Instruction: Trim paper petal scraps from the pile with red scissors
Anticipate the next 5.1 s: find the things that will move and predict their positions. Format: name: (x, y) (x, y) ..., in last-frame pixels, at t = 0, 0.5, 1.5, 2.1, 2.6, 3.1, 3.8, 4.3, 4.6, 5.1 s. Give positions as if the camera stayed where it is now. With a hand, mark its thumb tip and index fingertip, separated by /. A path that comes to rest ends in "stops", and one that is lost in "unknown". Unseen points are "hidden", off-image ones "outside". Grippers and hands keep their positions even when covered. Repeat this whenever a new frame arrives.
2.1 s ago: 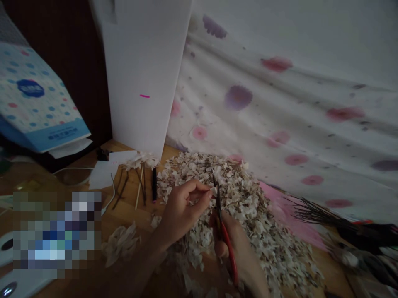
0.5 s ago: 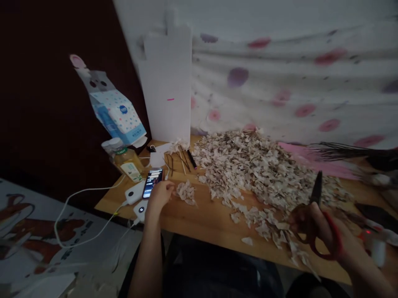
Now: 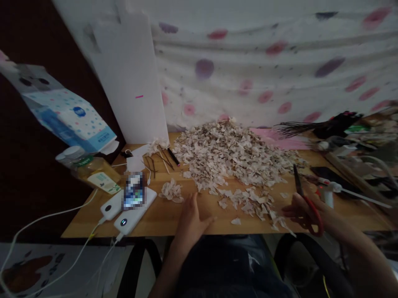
red-handled scissors: (304, 201) (283, 200) (290, 178) (280, 162) (281, 173) (267, 173) (241, 177) (249, 170) stops
left hand: (210, 217)/(196, 195) (242, 217)/(221, 188) (250, 211)/(255, 200) (228, 183)/(226, 181) (219, 182)/(221, 181) (211, 179)/(210, 172) (218, 182)/(220, 179) (227, 171)/(225, 170) (230, 167)/(225, 172) (226, 174)/(230, 174)
right hand: (287, 193)/(287, 205) (263, 194)/(271, 207) (279, 171)/(274, 184) (271, 158)/(272, 171) (269, 169)/(270, 180) (253, 170)/(257, 182) (231, 178)/(236, 182) (233, 172)/(243, 178) (233, 171)/(245, 178) (236, 167)/(244, 178)

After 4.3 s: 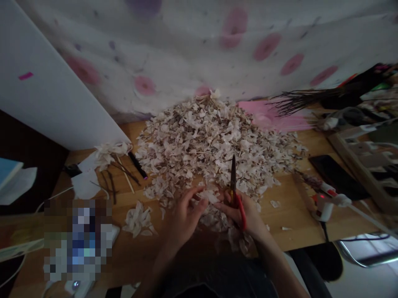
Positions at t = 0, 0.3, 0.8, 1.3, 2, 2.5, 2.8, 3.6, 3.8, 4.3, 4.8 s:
red-handled scissors: (235, 195) (236, 198) (238, 201) (238, 202) (234, 201) (233, 203) (232, 206) (224, 216) (221, 219) (210, 232) (210, 231)
off-white paper petal: (210, 197) (209, 202) (210, 212) (206, 211) (208, 212) (208, 211) (206, 209) (199, 192) (198, 192) (194, 196) (194, 196)
left hand: (204, 199)/(203, 190) (206, 203)/(202, 199) (200, 215)/(206, 218) (193, 216)/(204, 222) (198, 217)/(206, 220) (206, 213)/(206, 209) (200, 208)/(203, 211) (199, 197)/(196, 190) (195, 195)/(192, 190) (194, 198)/(187, 196) (194, 198)/(186, 199)
right hand: (212, 204)/(227, 203) (210, 210)/(229, 208) (215, 203)/(227, 210) (212, 203)/(227, 207) (209, 205)/(226, 210) (207, 207)/(224, 211) (208, 208)/(223, 212) unknown

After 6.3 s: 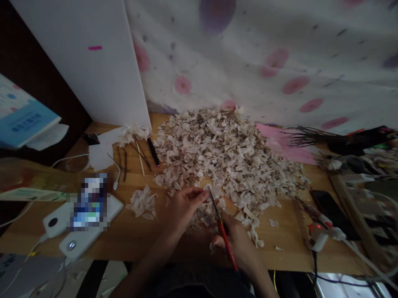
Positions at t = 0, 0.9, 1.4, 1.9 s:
red-handled scissors: (221, 224) (222, 226) (224, 224) (235, 214)
off-white paper petal: (208, 193) (210, 194) (209, 195) (214, 202)
left hand: (209, 192)/(206, 192) (213, 196)/(208, 195) (212, 197)/(206, 197) (212, 201)/(210, 203)
right hand: (214, 239)/(218, 232) (210, 239)/(216, 230) (213, 235)/(218, 232) (235, 220)/(216, 215)

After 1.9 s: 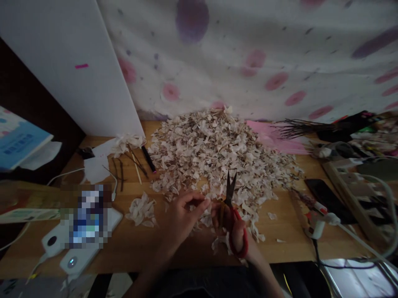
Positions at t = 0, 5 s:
red-handled scissors: (231, 211) (257, 218)
left hand: (207, 200)/(206, 203) (198, 193)/(199, 195)
right hand: (230, 217)/(214, 215) (249, 216)/(241, 212)

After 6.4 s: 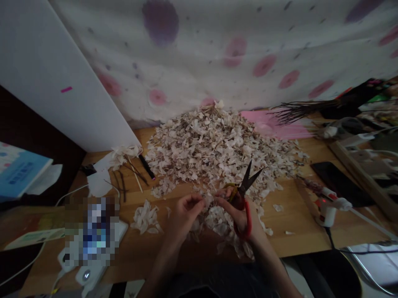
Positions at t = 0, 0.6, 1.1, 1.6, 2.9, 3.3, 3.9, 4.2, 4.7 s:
red-handled scissors: (241, 199) (238, 202) (222, 212) (214, 223) (224, 214) (228, 211) (235, 206) (239, 204) (225, 213)
off-white paper petal: (208, 199) (212, 202) (198, 183) (201, 192) (201, 193) (207, 197) (212, 201) (212, 208) (200, 196)
left hand: (206, 199)/(203, 203) (212, 204)/(210, 208) (196, 184)/(197, 189) (200, 192)/(200, 196) (202, 194)/(200, 198) (207, 198)/(207, 202) (211, 200)/(211, 209) (210, 206)/(218, 214) (200, 197)/(199, 203)
right hand: (218, 195)/(228, 197) (212, 200)/(225, 202) (219, 236)/(205, 207) (213, 243)/(196, 211) (224, 229)/(220, 226) unknown

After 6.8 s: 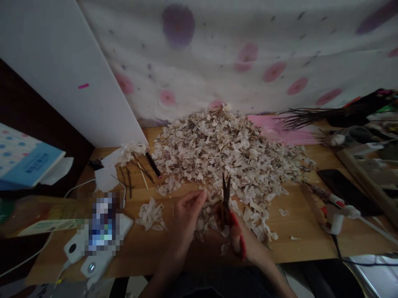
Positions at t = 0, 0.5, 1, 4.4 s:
red-handled scissors: (219, 220) (218, 220) (216, 223) (311, 217)
left hand: (205, 192)/(207, 195) (201, 190)/(205, 196) (203, 193)/(205, 199) (230, 244)/(245, 230)

